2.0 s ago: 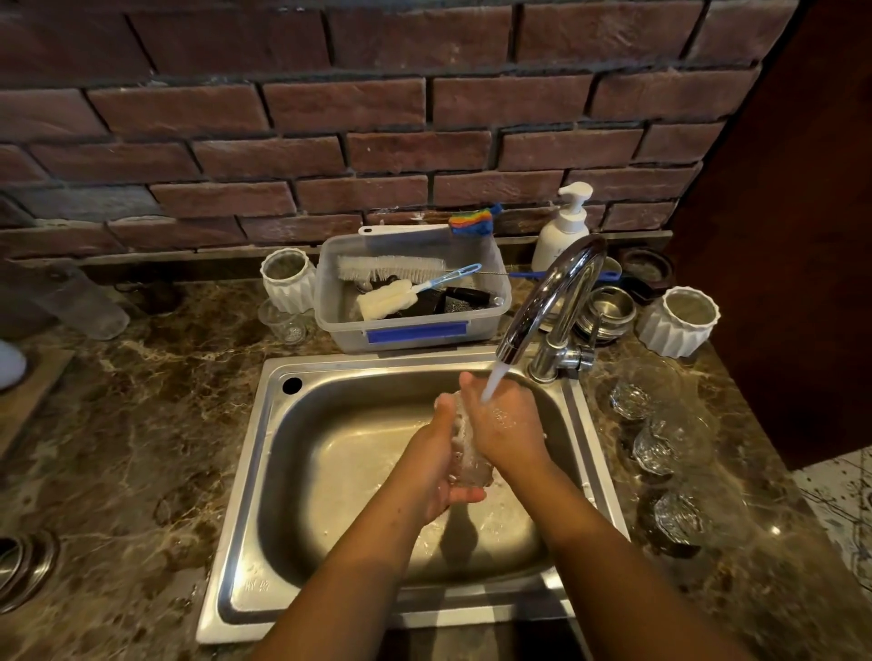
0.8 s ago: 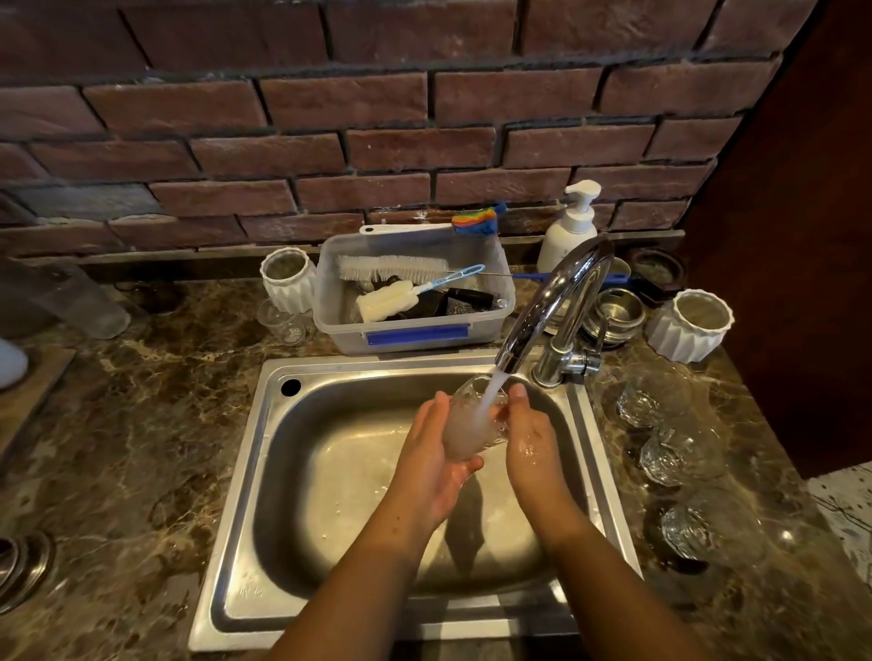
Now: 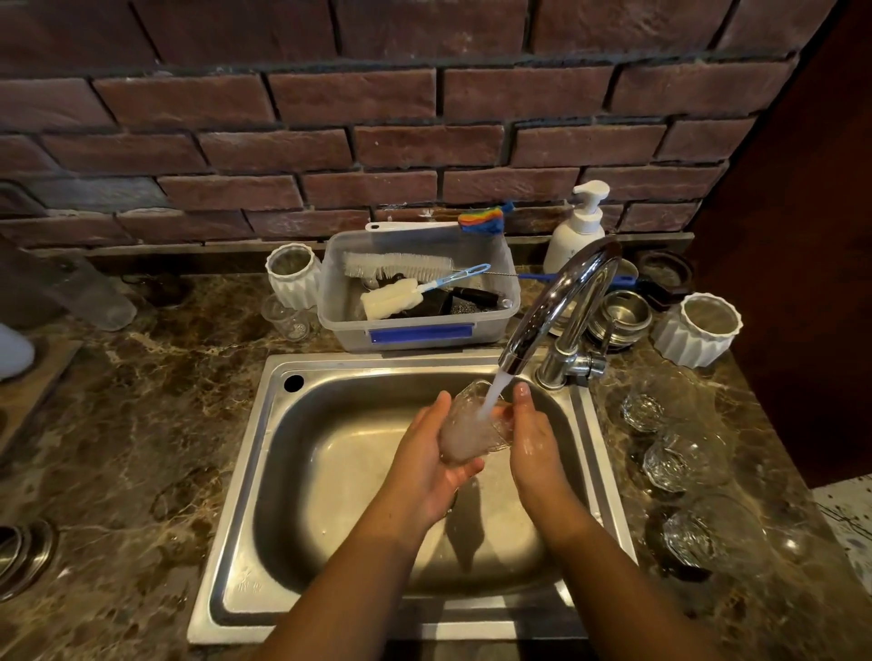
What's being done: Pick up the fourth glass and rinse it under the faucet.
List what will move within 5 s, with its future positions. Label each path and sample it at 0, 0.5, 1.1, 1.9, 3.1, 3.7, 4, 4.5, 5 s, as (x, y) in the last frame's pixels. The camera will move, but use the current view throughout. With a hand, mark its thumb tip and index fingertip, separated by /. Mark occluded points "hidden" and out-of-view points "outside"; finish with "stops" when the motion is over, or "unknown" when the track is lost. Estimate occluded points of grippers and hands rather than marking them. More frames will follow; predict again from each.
clear drinking glass: (476, 423) (473, 433) (465, 436) (470, 439) (459, 506) (465, 512) (510, 554) (682, 622) (720, 607)
left hand: (452, 396)/(470, 405) (447, 392)/(465, 411) (466, 422)/(491, 432) (433, 410)/(457, 429) (404, 449)/(460, 467) (413, 454)/(460, 478) (469, 487)/(510, 518) (686, 628)/(696, 603) (735, 633)/(723, 586)
right hand: (520, 386)/(473, 415) (500, 394)/(470, 411) (439, 454)/(458, 403) (441, 467)/(472, 401) (432, 480)/(454, 468) (437, 502)/(446, 482) (488, 575)/(512, 509) outside/(713, 597) outside/(762, 593)

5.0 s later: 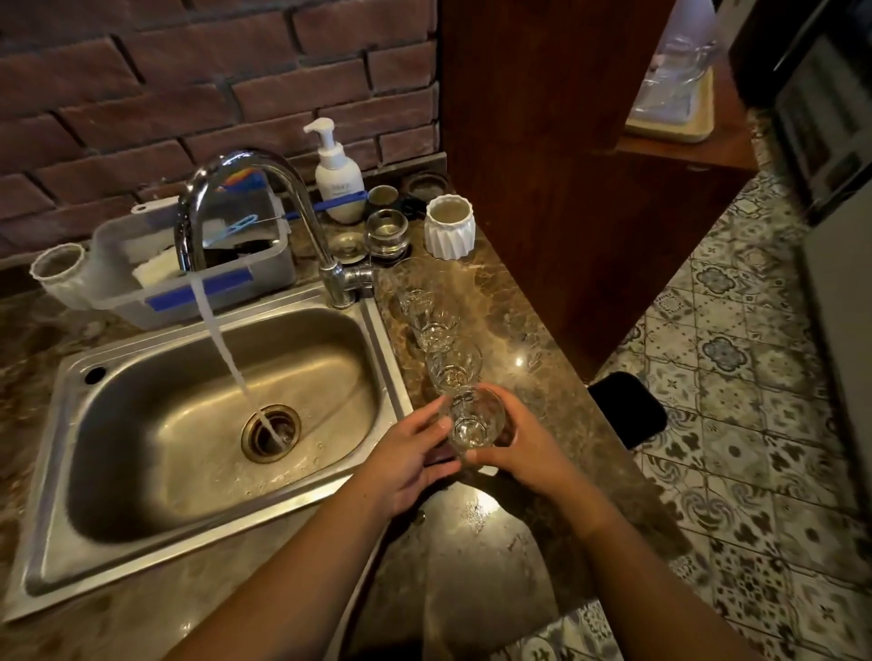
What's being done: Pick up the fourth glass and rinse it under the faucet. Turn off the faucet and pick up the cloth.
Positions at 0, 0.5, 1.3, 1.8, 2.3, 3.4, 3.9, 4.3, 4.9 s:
chrome faucet handle: (364, 275) (364, 275) (364, 275) (364, 275) (364, 257) (364, 257) (362, 273) stops
left hand: (451, 422)/(453, 398) (456, 430)/(459, 409) (381, 422)/(385, 423) (358, 449)/(349, 454) (363, 451)/(350, 462) (364, 452)/(350, 462) (343, 476)/(338, 462) outside/(156, 624) outside
right hand: (464, 464)/(474, 391) (479, 465)/(480, 394) (460, 399)/(455, 368) (359, 281)/(370, 268) (359, 258)/(368, 246) (360, 268)/(370, 237) (317, 405)/(326, 376) (167, 585)/(175, 555) outside

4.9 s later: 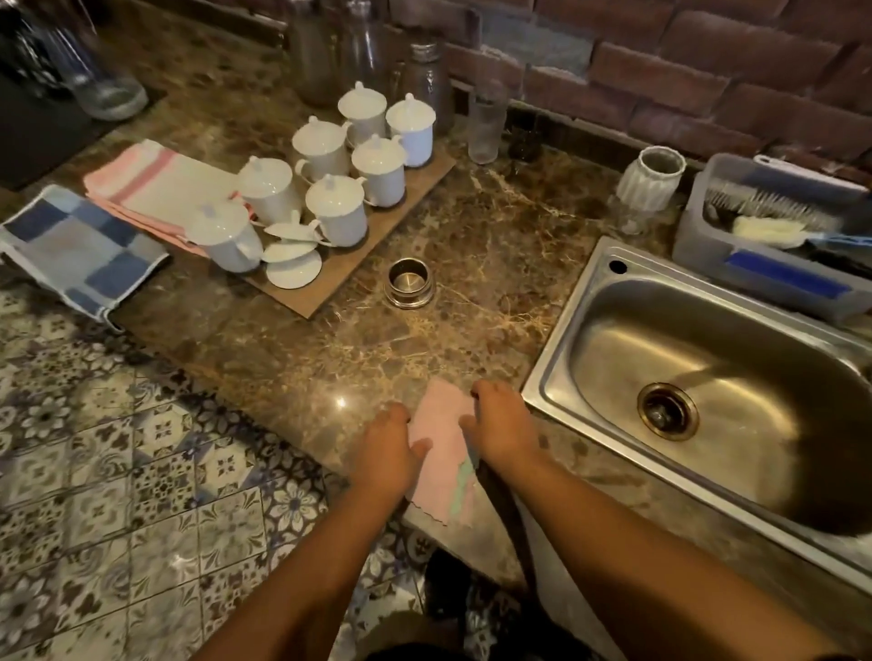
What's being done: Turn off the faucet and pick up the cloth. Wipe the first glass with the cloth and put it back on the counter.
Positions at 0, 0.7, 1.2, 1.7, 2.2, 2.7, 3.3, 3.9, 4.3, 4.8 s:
pink and green cloth: (443, 450) (580, 450) (859, 549) outside outside outside outside outside outside outside
left hand: (426, 436)/(409, 421) (575, 437)/(590, 417) outside outside outside outside outside outside outside outside
right hand: (463, 414)/(474, 397) (655, 470)/(633, 440) outside outside outside outside outside outside outside outside

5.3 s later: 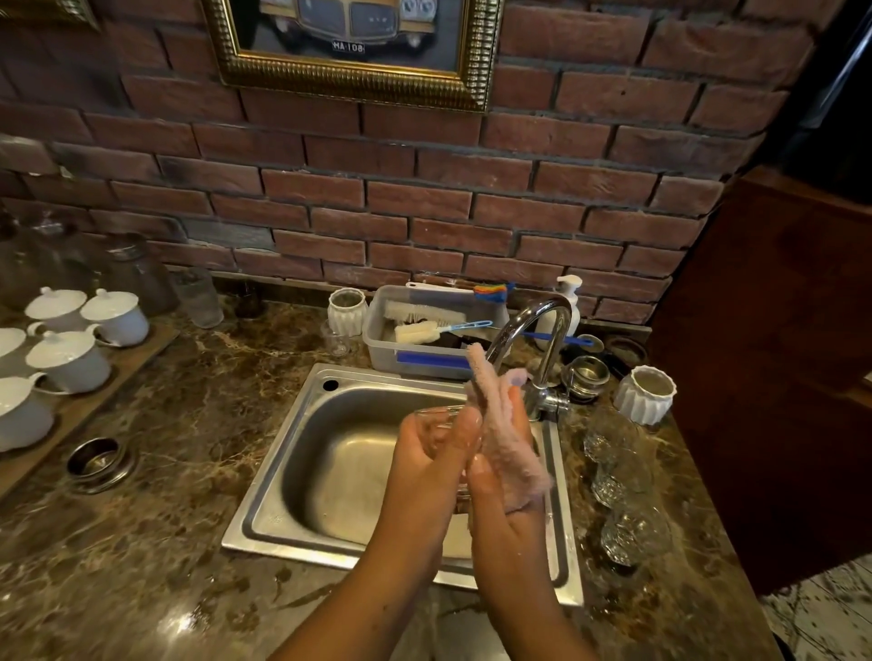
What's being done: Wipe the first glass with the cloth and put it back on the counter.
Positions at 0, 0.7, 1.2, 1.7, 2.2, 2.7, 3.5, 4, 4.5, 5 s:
clear drinking glass: (447, 450) (463, 452) (458, 457) (443, 476) (450, 485) (452, 485) (445, 503) (457, 507) (470, 522) (444, 512)
pink and green cloth: (504, 429) (517, 442) (515, 442) (537, 404) (489, 467) (488, 473) (475, 505) (506, 495) (494, 505) (564, 474)
left hand: (473, 414)/(470, 408) (429, 399)/(466, 409) (501, 462)/(477, 429) (464, 465)/(464, 447) (499, 523)/(469, 450) (439, 433)/(467, 461) (437, 452)/(457, 474) (462, 482)/(468, 466) (488, 571)/(482, 477) (464, 513)/(449, 471)
right hand: (463, 455)/(491, 386) (453, 467)/(516, 396) (468, 482)/(474, 481) (524, 431)/(513, 432) (452, 461)/(439, 439) (459, 480)/(480, 408) (442, 508)/(473, 417) (477, 486)/(481, 437) (477, 476)/(462, 460) (587, 454)/(589, 426)

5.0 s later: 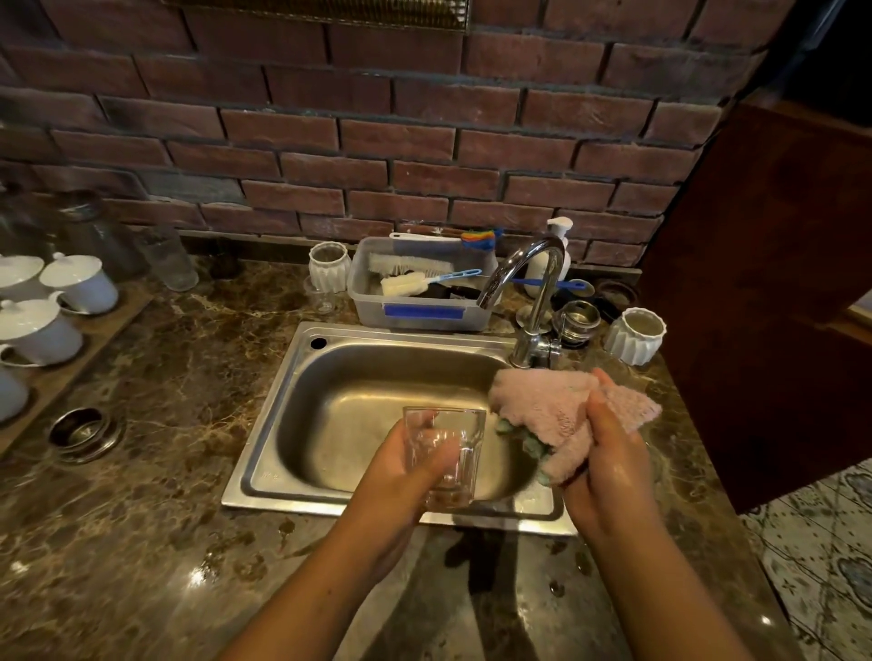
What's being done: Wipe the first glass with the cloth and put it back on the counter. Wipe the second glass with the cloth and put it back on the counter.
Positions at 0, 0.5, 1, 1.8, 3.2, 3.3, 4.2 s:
clear drinking glass: (443, 457) (344, 456) (150, 519) (127, 507) (131, 521) stops
pink and green cloth: (561, 413) (409, 443) (201, 483) (173, 478) (450, 538) (515, 550) (756, 555)
left hand: (464, 455)/(446, 418) (354, 443)/(346, 414) (146, 546)/(134, 491) (131, 544)/(106, 488) (435, 453)/(449, 480) (501, 466)/(511, 494) (650, 496)/(607, 437)
right hand: (585, 392)/(586, 365) (376, 447)/(369, 424) (168, 522)/(178, 480) (146, 515)/(149, 469) (456, 558)/(423, 513) (528, 567)/(484, 522) (786, 572)/(722, 532)

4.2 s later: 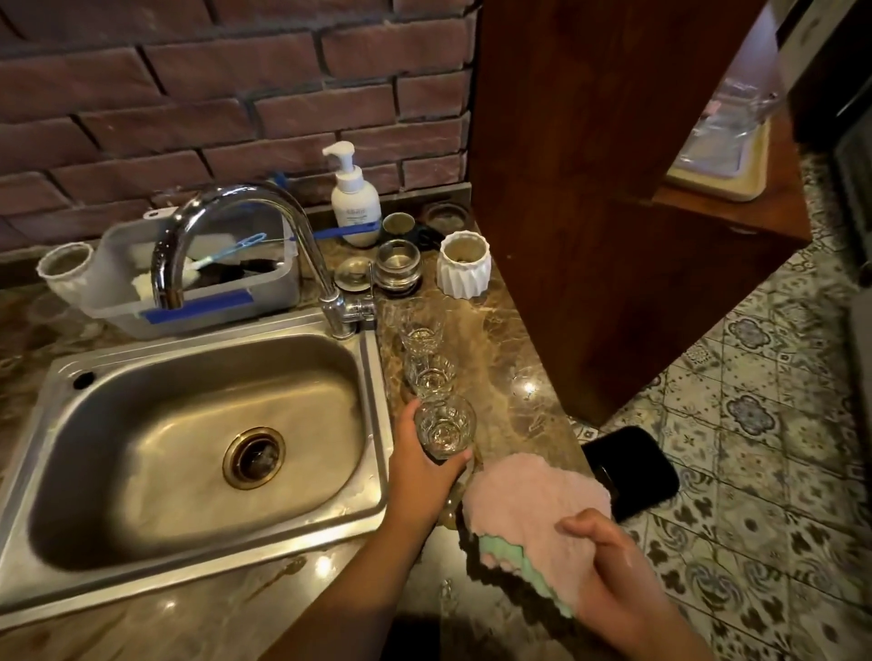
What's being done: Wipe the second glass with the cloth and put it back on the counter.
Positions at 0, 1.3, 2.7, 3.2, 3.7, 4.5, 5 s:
clear drinking glass: (444, 428) (162, 522) (90, 506) (71, 576) (1, 654) outside outside
pink and green cloth: (534, 521) (148, 502) (122, 485) (88, 487) (142, 568) (26, 566) outside
left hand: (471, 456)/(423, 401) (78, 459)/(170, 436) (47, 498)/(70, 466) (12, 605)/(99, 487) (164, 599)/(141, 495) outside outside
right hand: (557, 537)/(507, 499) (1, 599)/(104, 479) (31, 573)/(89, 417) (29, 536)/(47, 480) (85, 539)/(89, 558) (32, 522)/(31, 516) outside/(3, 627)

